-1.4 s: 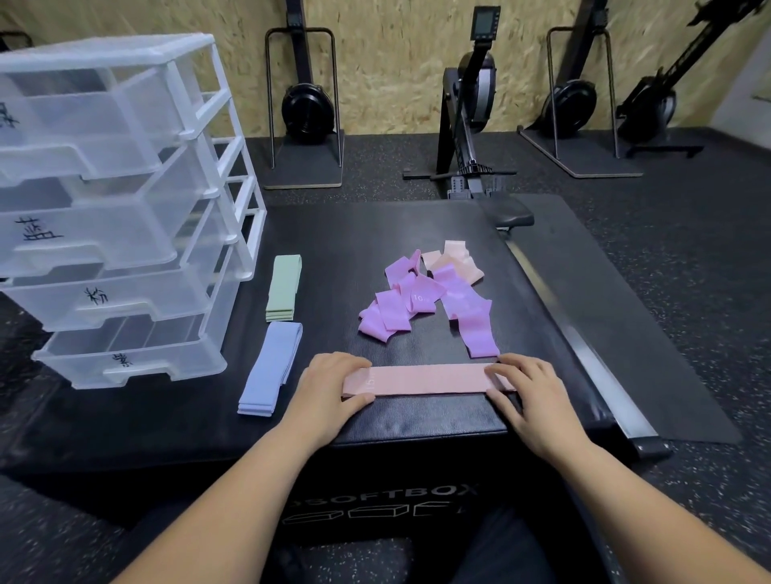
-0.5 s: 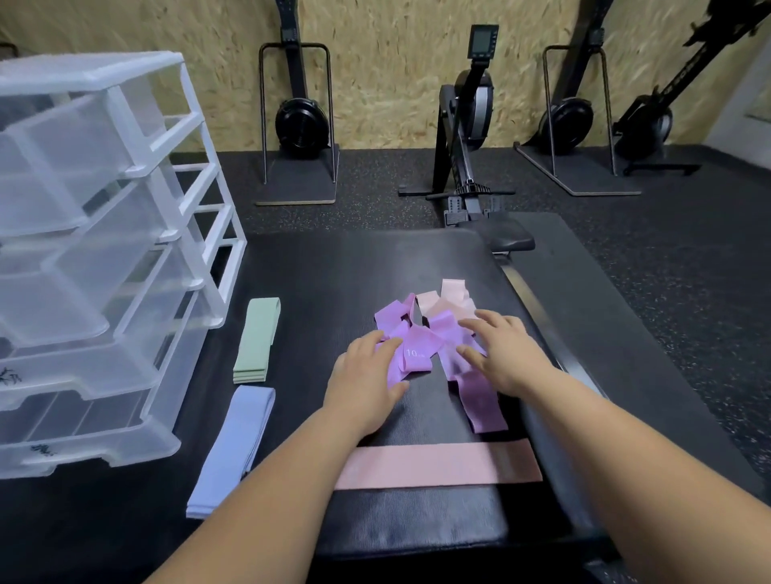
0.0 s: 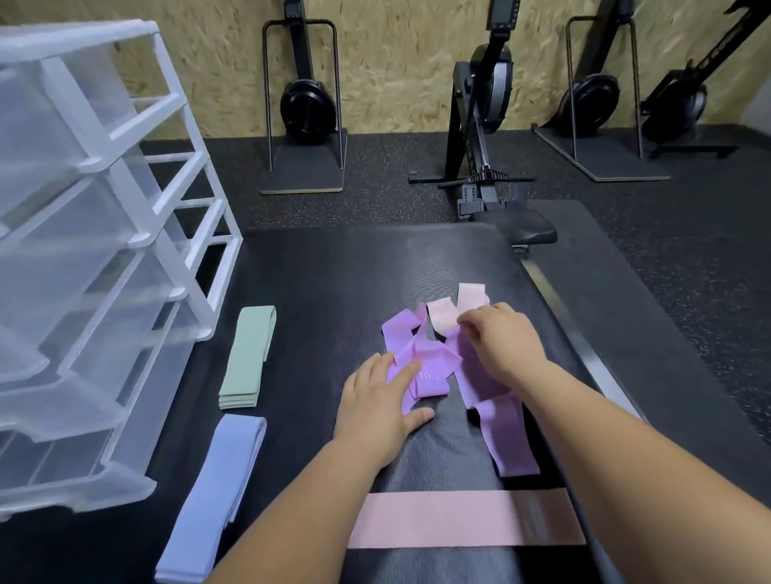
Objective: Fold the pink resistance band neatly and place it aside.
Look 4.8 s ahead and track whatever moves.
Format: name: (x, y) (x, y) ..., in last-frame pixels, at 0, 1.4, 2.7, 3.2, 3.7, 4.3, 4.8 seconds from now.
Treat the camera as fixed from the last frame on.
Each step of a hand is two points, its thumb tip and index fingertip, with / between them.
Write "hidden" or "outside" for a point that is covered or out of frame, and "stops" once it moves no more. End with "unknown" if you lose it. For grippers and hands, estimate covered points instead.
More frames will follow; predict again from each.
pink resistance band: (459, 307) (532, 310) (413, 371) (415, 439) (420, 437) (409, 370) (406, 387)
purple resistance band: (492, 403) (506, 381) outside stops
left hand: (430, 403)/(417, 357) (438, 395)/(420, 345) (388, 355)/(397, 364) (391, 366)/(387, 385) (375, 386)/(384, 388) (413, 339)/(416, 330) (395, 397)/(390, 388)
right hand: (472, 326)/(460, 322) (529, 288)/(537, 289) (468, 323)/(475, 325) (412, 410)/(407, 384) (427, 382)/(432, 377) (428, 318)/(422, 309) (450, 304)/(458, 313)

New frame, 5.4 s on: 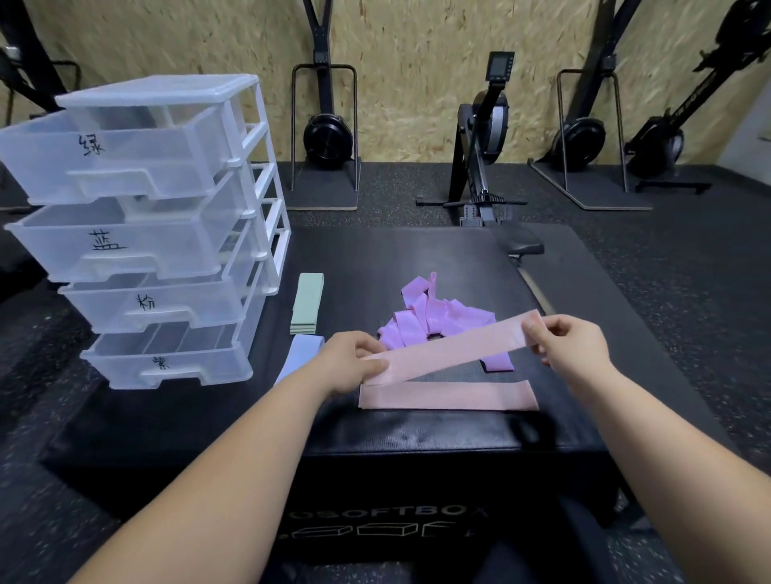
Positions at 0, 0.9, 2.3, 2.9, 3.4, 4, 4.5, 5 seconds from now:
pink resistance band: (448, 395) hidden hidden hidden hidden hidden (452, 396) (429, 397)
pink resistance band: (451, 350) (449, 393) (464, 395) (469, 394) (467, 395) (455, 395) (464, 389) (434, 378)
left hand: (384, 365)/(384, 357) (368, 388)/(372, 371) (412, 408)/(412, 389) (427, 408)/(426, 380) (422, 406)/(421, 383) (402, 411)/(400, 382) (456, 370)/(455, 369) (422, 370)/(421, 375)
right hand: (528, 318)/(529, 336) (523, 386)/(540, 378) (520, 395)/(532, 404) (520, 378)/(530, 389) (527, 405)/(535, 408) (520, 393)/(537, 408) (485, 360)/(496, 371) (438, 393)/(448, 351)

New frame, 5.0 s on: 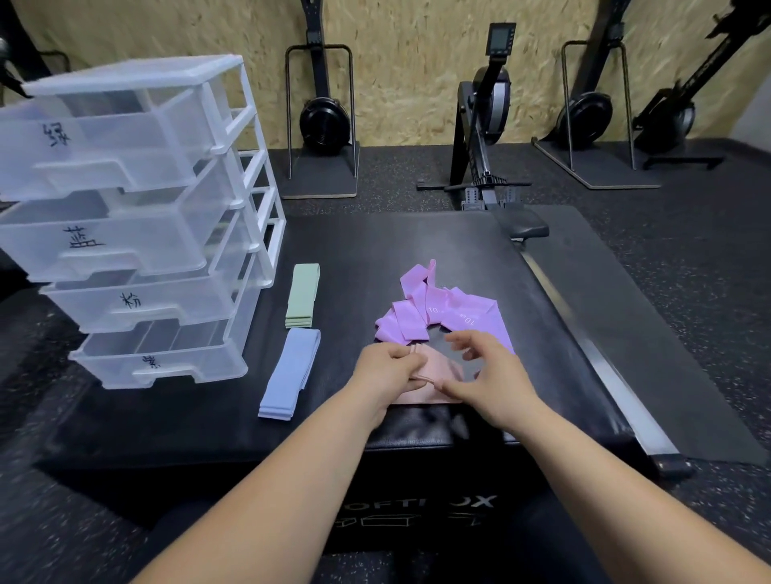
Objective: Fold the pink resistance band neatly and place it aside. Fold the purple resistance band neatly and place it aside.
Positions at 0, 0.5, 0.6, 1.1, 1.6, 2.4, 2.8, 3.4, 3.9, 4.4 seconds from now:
pink resistance band: (428, 391) (389, 394) (387, 395) (391, 394) (395, 386) (352, 331) (354, 299) (358, 309) (352, 307) (352, 307)
pink resistance band: (432, 372) (388, 377) (387, 380) (390, 385) (395, 381) (352, 322) (354, 294) (357, 303) stops
purple resistance band: (481, 315) (481, 315) (481, 315) (481, 315) (481, 315) (481, 315) (481, 315) (481, 315) (459, 319) (478, 314)
left hand: (421, 363)/(420, 368) (345, 360)/(342, 376) (345, 368)/(341, 371) (348, 378)/(359, 363) (371, 383)/(368, 369) (346, 334)/(346, 323) (337, 295)/(348, 286) (333, 299)/(343, 291) (392, 313)/(398, 298) (424, 341)/(414, 332)
right hand: (438, 387)/(448, 343) (420, 404)/(412, 359) (418, 407)/(412, 360) (414, 385)/(412, 376) (417, 379)/(425, 358) (367, 291)/(351, 279) (365, 268)/(351, 259) (367, 279)/(368, 273) (443, 312)/(443, 295) (466, 344)/(469, 333)

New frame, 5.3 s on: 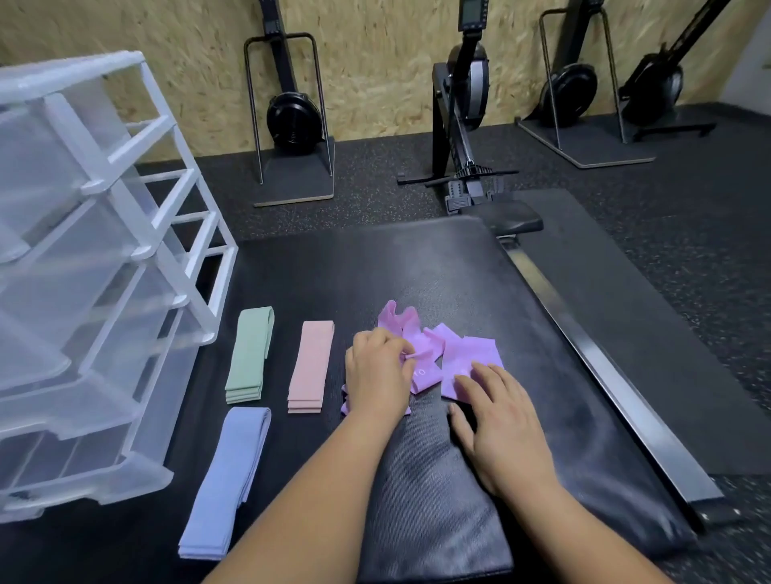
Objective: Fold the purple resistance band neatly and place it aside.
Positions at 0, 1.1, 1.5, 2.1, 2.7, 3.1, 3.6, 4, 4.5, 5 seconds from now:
purple resistance band: (411, 341) (389, 419) (409, 476) (427, 478) (438, 503) (434, 502) (428, 497) (428, 497) (436, 498) (436, 498)
purple resistance band: (470, 360) (470, 360) (470, 360) (470, 360) (470, 360) (470, 360) (470, 360) (470, 360) (467, 359) (467, 378)
left hand: (411, 361)/(409, 359) (367, 378)/(365, 365) (354, 408)/(360, 406) (301, 435)/(302, 438) (319, 474)/(317, 478) (317, 485)/(316, 485) (314, 495)/(313, 493) (322, 485)/(319, 462) (409, 458)/(399, 410) (402, 449)/(394, 412)
right hand: (456, 407)/(463, 385) (396, 422)/(399, 413) (406, 457)/(408, 472) (522, 517)/(519, 486) (544, 495)/(548, 472) (545, 511)/(542, 475) (549, 489)/(546, 453) (536, 456)/(532, 430) (456, 403)/(464, 395) (473, 368)/(468, 376)

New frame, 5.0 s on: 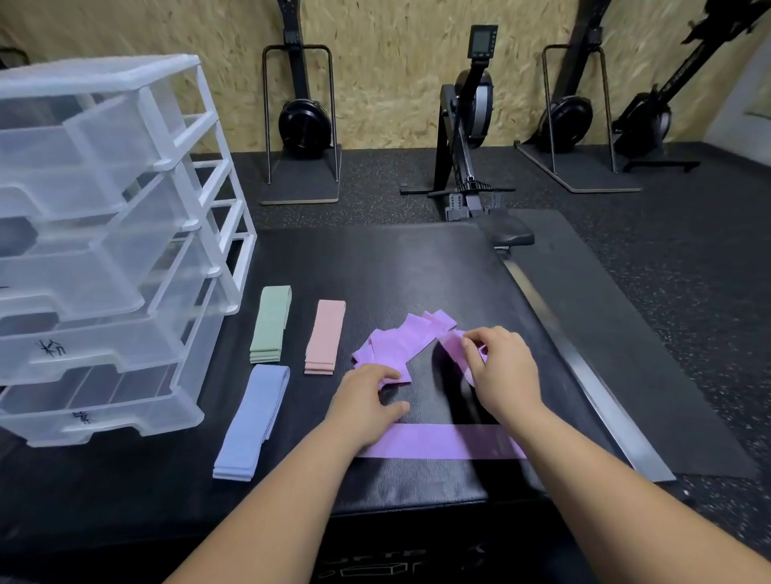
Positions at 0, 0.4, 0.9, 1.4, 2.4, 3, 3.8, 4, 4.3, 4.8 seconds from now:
purple resistance band: (461, 350) (477, 385) (433, 411) (415, 390) (430, 440) (425, 442) stops
left hand: (403, 404)/(397, 375) (428, 376)/(429, 395) (402, 379)/(410, 391) (353, 351)/(359, 355) (330, 418)/(332, 416) (336, 426)/(331, 404) (354, 452)/(353, 423) (358, 427)/(355, 398) (380, 406)/(378, 371) (387, 409)/(379, 368)
right hand: (467, 339)/(462, 346) (428, 387)/(416, 389) (422, 397)/(411, 361) (455, 396)/(458, 386) (517, 430)/(523, 417) (511, 440)/(509, 418) (508, 456)/(501, 434) (476, 417)/(475, 400) (418, 394)/(415, 370) (401, 361)/(404, 366)

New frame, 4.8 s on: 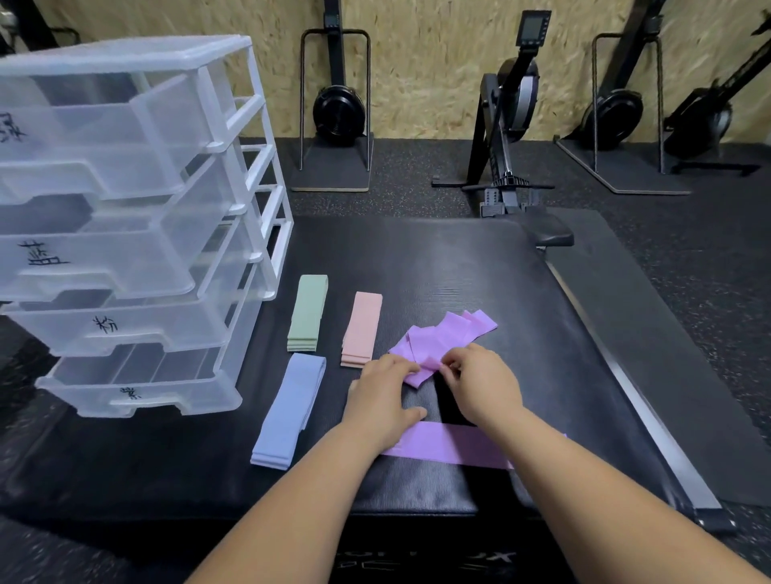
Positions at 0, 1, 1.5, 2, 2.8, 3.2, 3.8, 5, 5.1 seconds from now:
purple resistance band: (431, 348) (516, 310) (520, 357) (484, 360) (477, 408) (473, 448) (468, 457) (474, 450) (474, 450)
left hand: (425, 410)/(417, 367) (452, 340)/(444, 311) (487, 299)/(486, 298) (462, 303)/(463, 310) (364, 365)/(360, 368) (367, 410)/(363, 417) (373, 430)/(366, 423) (413, 427)/(410, 390) (429, 420)/(424, 379)
right hand: (441, 362)/(443, 367) (537, 271)/(532, 277) (501, 297)/(512, 275) (473, 342)/(492, 343) (555, 408)/(558, 400) (557, 432)/(572, 413) (556, 451)/(575, 417) (513, 410)/(516, 391) (492, 390)/(495, 372)

